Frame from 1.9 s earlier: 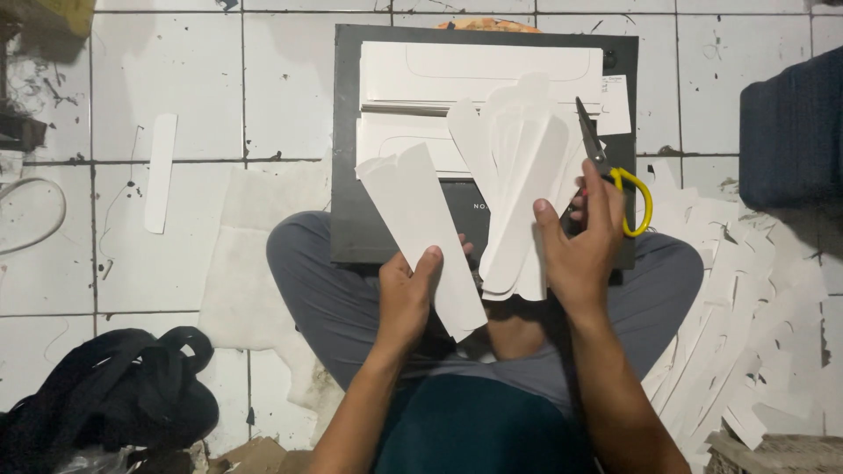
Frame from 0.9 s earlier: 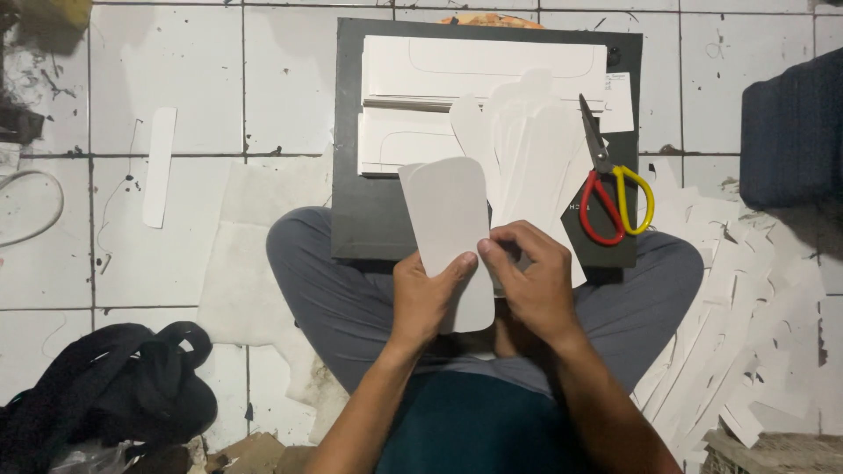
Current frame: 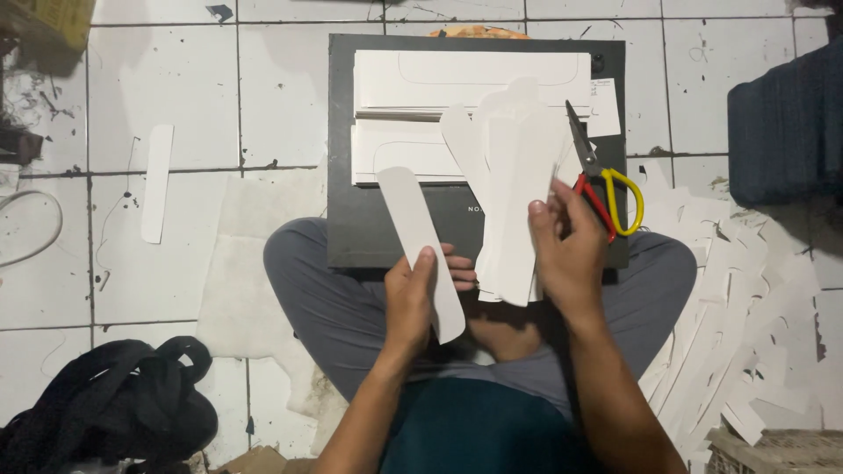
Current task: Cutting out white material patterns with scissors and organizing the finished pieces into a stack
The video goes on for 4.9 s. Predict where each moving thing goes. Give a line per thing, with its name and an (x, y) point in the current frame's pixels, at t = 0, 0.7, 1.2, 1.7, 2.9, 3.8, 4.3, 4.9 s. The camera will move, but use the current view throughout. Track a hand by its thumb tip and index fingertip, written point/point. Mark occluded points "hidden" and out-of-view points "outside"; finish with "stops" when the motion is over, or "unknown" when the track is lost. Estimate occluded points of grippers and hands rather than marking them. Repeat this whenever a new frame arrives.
stack of white cut strips: (421, 250) (508, 184) (502, 186) (507, 198) (465, 218) (458, 205) (449, 213) (441, 215)
left hand: (425, 248)/(450, 249) (492, 222)/(442, 191) (490, 220)/(465, 194) (488, 234)/(475, 196) (418, 233)/(407, 208) (400, 223)/(396, 190) (390, 227)/(384, 198) (378, 230)/(354, 191)
right hand: (534, 204)/(548, 188) (519, 226)/(564, 193) (504, 230)/(541, 196) (508, 230)/(541, 187) (515, 230)/(518, 196) (506, 223)/(510, 189) (508, 226)/(510, 198) (506, 231)/(512, 192)

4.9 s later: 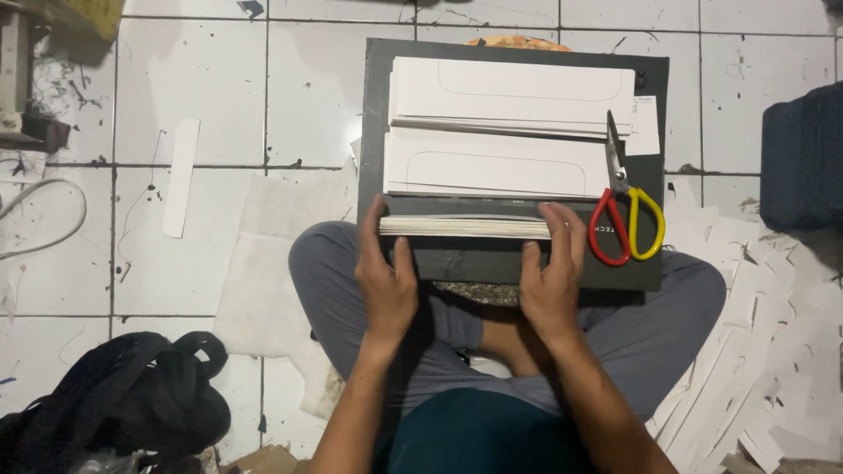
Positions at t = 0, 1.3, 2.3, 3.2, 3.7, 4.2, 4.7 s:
stack of white cut strips: (465, 225) (449, 236) (460, 237) (457, 228) (462, 230) (469, 227) (473, 227)
left hand: (401, 237)/(379, 198) (374, 249)/(355, 219) (385, 240)/(370, 217) (403, 240)/(404, 211) (395, 239)/(402, 219) (396, 240)/(401, 213) (399, 247)/(401, 215)
right hand: (530, 244)/(538, 206) (516, 244)/(518, 216) (522, 244)/(527, 218) (510, 237)/(517, 203) (507, 238)/(496, 208) (506, 252)/(478, 235) (486, 250)/(483, 246)

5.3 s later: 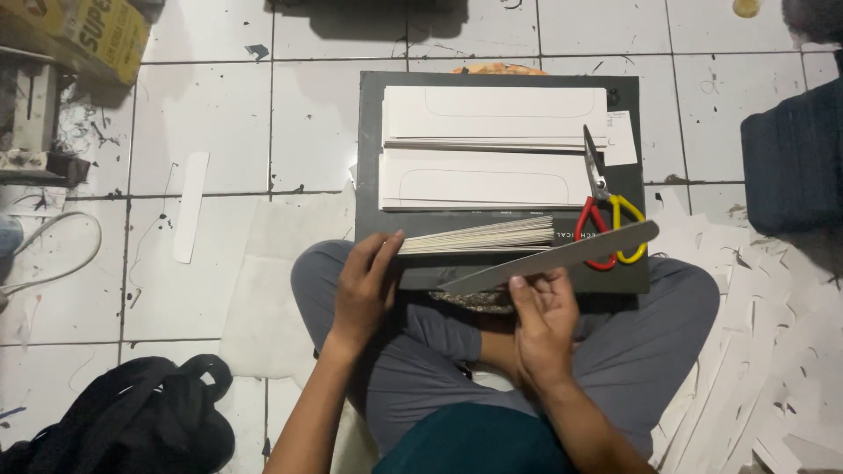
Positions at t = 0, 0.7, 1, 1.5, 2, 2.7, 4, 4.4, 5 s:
stack of white cut strips: (472, 237) (476, 242) (475, 242) (469, 239) (470, 241) (460, 250) (430, 255) (426, 257) (419, 258)
single white cut strip: (548, 258) (482, 286) hidden hidden hidden hidden hidden hidden hidden
left hand: (398, 260)/(402, 233) (402, 263)/(405, 237) (397, 256)/(403, 235) (397, 259)/(401, 234) (391, 262)/(394, 231) (392, 262)/(392, 233) (430, 236)/(413, 224) (419, 237)/(404, 234) (415, 239)/(394, 237)
right hand: (517, 283)/(531, 265) (449, 283)/(456, 271) (529, 274)/(603, 249) (529, 264)/(569, 223) (523, 275)/(556, 216) (529, 258)/(527, 237) (538, 296)/(513, 284) (518, 307)/(524, 299) (518, 303)/(523, 300)

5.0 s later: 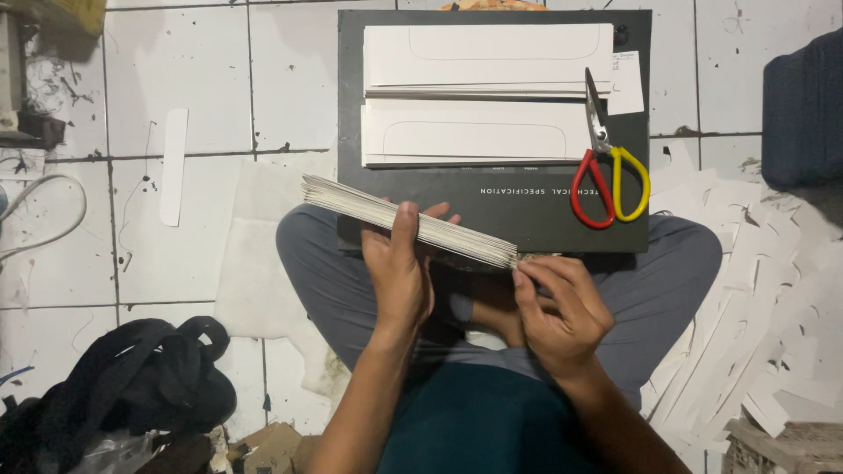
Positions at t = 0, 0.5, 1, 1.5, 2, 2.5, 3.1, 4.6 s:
stack of white cut strips: (411, 222) (406, 224) (414, 226) (385, 217) (412, 229) (434, 237) (430, 228) (431, 225)
single white cut strip: hidden hidden hidden (544, 253) (513, 209) hidden hidden hidden
left hand: (405, 203)/(387, 201) (402, 206)/(384, 205) (408, 207)/(391, 204) (373, 205)/(378, 210) (396, 223)/(402, 181) (438, 230)/(431, 191) (423, 212)/(421, 197) (438, 221)/(414, 197)
right hand: (515, 268)/(520, 265) (504, 273)/(512, 267) (527, 266)/(528, 269) (645, 258)/(656, 252) (591, 270)/(595, 256) (501, 296)/(510, 264) (492, 293)/(497, 258) (508, 272)/(520, 252)

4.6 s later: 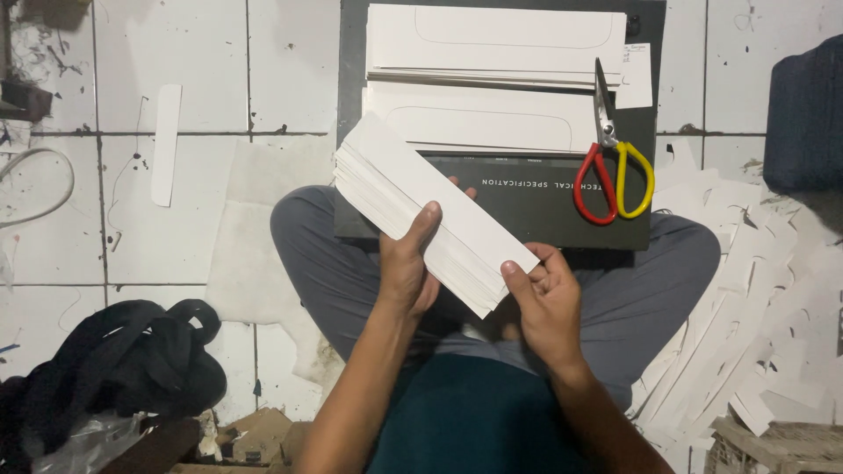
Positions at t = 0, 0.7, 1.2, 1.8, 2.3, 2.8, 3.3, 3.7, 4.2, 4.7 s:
stack of white cut strips: (432, 215) (435, 216) (434, 220) (429, 217) (434, 219) (429, 220) (422, 223) (424, 220) (430, 223) (377, 228)
left hand: (440, 211)/(414, 185) (454, 215)/(430, 212) (435, 221)/(417, 214) (459, 219)/(426, 217) (451, 222)/(427, 220) (451, 220)/(425, 220) (434, 221)/(414, 221) (441, 224)/(423, 230) (456, 226)/(437, 233) (400, 222)/(379, 227)
right hand: (508, 266)/(520, 245) (540, 256)/(535, 262) (536, 269)/(539, 268) (501, 273)/(506, 267) (516, 269)/(524, 263) (503, 271)/(508, 258) (507, 271)/(511, 261) (496, 271)/(499, 255) (495, 261)/(498, 245) (535, 228)/(528, 201)

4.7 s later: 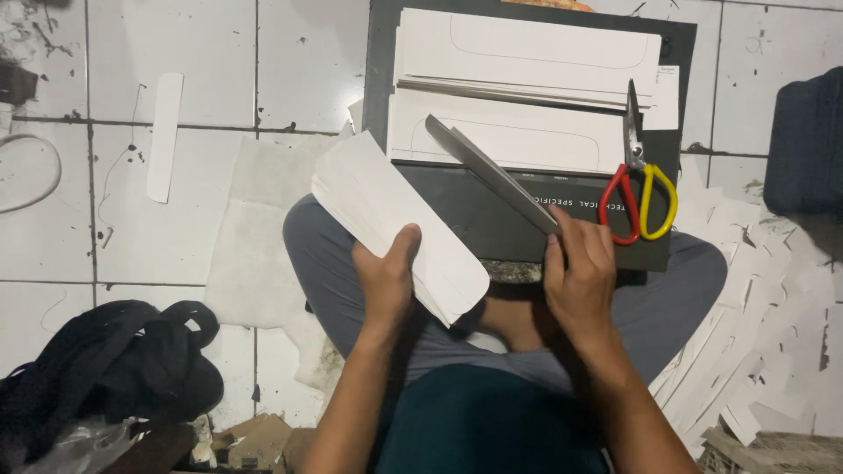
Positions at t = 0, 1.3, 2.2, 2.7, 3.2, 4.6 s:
stack of white cut strips: (398, 228) (430, 229) (443, 223) (406, 230) (434, 228) (439, 241)
loose pile of white cut strips: (493, 175) (517, 141) stops
left hand: (424, 223)/(398, 226) (451, 219)/(451, 214) (476, 232)/(449, 220) (422, 222)/(407, 204) (461, 233)/(430, 216) (440, 228)/(449, 202)
right hand: (554, 236)/(550, 209) (544, 226)/(557, 219) (496, 256)/(507, 244) (563, 179)/(569, 171) (490, 239)/(496, 217) (530, 203)/(533, 187)

